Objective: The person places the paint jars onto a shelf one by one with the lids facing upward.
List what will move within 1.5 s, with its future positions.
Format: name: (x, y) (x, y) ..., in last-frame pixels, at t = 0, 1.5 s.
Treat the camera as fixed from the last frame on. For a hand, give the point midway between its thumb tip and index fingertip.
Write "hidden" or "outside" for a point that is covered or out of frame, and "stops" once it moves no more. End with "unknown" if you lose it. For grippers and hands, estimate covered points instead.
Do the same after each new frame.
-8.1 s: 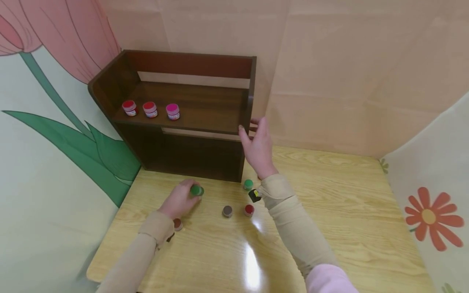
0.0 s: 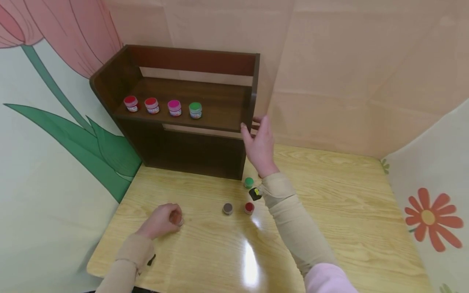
orange-brown-lidded paint jar: (177, 219) (186, 188)
left hand: (193, 223) (205, 191)

